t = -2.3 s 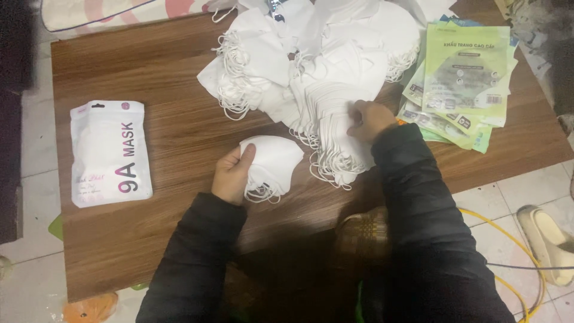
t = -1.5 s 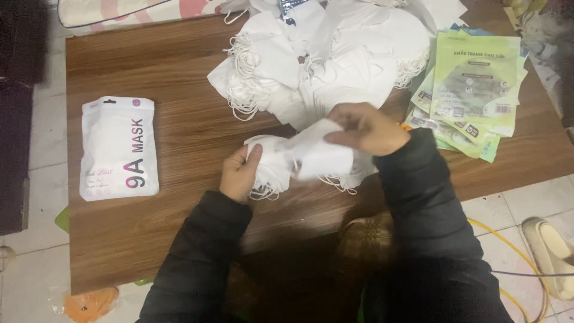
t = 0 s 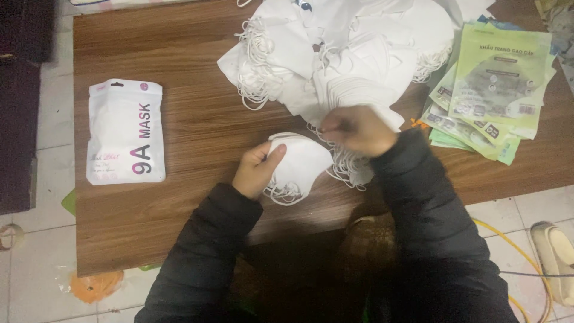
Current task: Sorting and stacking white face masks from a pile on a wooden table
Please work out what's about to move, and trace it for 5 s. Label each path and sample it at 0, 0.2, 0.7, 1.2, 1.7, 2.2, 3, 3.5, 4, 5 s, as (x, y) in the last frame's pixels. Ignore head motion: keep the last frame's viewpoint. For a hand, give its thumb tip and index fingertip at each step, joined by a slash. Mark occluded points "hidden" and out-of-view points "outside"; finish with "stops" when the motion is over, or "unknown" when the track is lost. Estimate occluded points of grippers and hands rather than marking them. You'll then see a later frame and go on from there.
white face mask: hidden (376, 146) (376, 146) (376, 146) (375, 145) (369, 140) (312, 172) (311, 174) (294, 160) hidden
white face mask: hidden hidden hidden hidden hidden hidden hidden hidden (373, 146) (325, 171)
left hand: (287, 143)/(292, 150) (285, 141)/(290, 148) (284, 141)/(290, 143) (286, 142)/(292, 145) (285, 143)/(290, 146) (282, 144)/(282, 141) (289, 148)/(297, 151) (299, 155)/(302, 156) (273, 144)/(267, 124) (290, 150)/(292, 142)
right hand: (322, 138)/(321, 127) (369, 128)/(374, 118) (367, 136)/(376, 116) (367, 136)/(373, 123) (368, 137)/(375, 122) (358, 129)/(362, 120) (305, 162)/(308, 157) (299, 165)/(303, 159) (370, 120)/(373, 113) (325, 147)/(326, 137)

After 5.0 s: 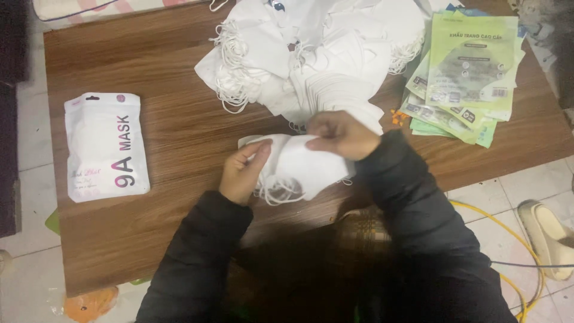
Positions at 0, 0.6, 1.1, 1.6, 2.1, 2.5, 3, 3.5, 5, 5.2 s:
stack of white face masks: (276, 169) (274, 167) (229, 143) (228, 144) (260, 154) (263, 155) (270, 164) (270, 157) stops
white face mask: (307, 167) (278, 164) (227, 137) (227, 139) (261, 150) (264, 152) hidden hidden hidden hidden
white face mask: hidden hidden (267, 165) (268, 168) (328, 104) (327, 105) (278, 158) (272, 152) stops
left hand: (269, 149)/(272, 141) (263, 149)/(262, 144) (202, 125)/(206, 125) (203, 127)/(207, 127) (240, 135)/(243, 134) (244, 136)/(248, 134) (255, 140)/(261, 139) (247, 137)/(254, 136) stops
right hand: (304, 144)/(304, 134) (335, 117)/(335, 108) (269, 150)/(272, 131) (263, 160)/(266, 138) (343, 104)/(346, 82) (348, 89)/(347, 83) (284, 138)/(283, 131) (394, 130)/(397, 114) (393, 120)/(395, 120) (386, 125)/(388, 121)

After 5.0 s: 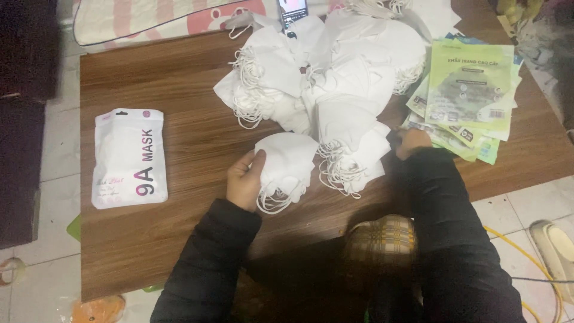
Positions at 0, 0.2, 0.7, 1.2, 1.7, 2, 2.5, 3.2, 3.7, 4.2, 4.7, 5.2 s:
white face mask: (344, 125) (344, 125) (344, 125) (344, 125) (344, 125) (344, 125) (344, 125) (344, 125) (344, 125) (344, 125) (333, 126) (293, 170)
small orange pieces: hidden hidden hidden hidden hidden (395, 138) (381, 137) hidden hidden hidden hidden hidden
right hand: (399, 138)/(401, 137) (392, 142)/(394, 139) (390, 148)/(390, 143) (380, 158)/(385, 141) (390, 148)/(389, 142) (393, 150)/(393, 143) (380, 154)/(378, 139) (339, 264)/(319, 254) (334, 124)/(344, 102) (338, 120)/(341, 109) (336, 108)/(336, 103) (285, 153)/(287, 148)

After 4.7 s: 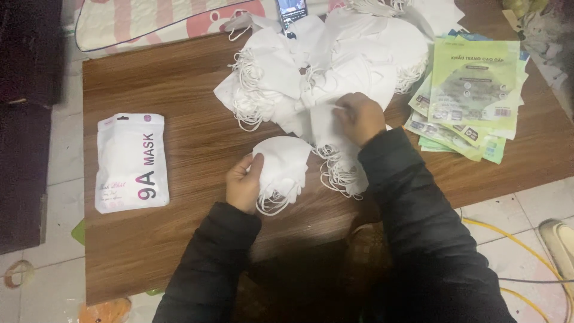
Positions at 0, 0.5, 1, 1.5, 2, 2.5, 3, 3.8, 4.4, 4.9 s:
white face mask: (332, 128) (292, 174) (291, 174) (288, 173) hidden hidden hidden hidden hidden hidden
white face mask: hidden (340, 124) (340, 124) (328, 129) (310, 149) (280, 165) (281, 166) (280, 166) hidden hidden
white face mask: hidden hidden hidden hidden hidden (333, 133) (333, 133) (331, 131) (295, 169) (294, 174)
left hand: (261, 153)/(266, 153) (267, 157)/(272, 157) (265, 156)/(269, 156) (263, 154)/(266, 154) (258, 154)/(261, 153) (259, 152)/(262, 151) (260, 153)/(262, 152) (258, 153)/(260, 152) (263, 154)/(267, 153) (273, 161)/(273, 156)
right hand: (337, 110)/(336, 104) (285, 156)/(288, 151) (337, 127)/(346, 101) (336, 114)/(337, 106) (316, 125)/(317, 119) (338, 128)/(347, 110) (340, 132)/(351, 118) (346, 115)/(348, 110) (293, 148)/(295, 142) (291, 149)/(293, 144)

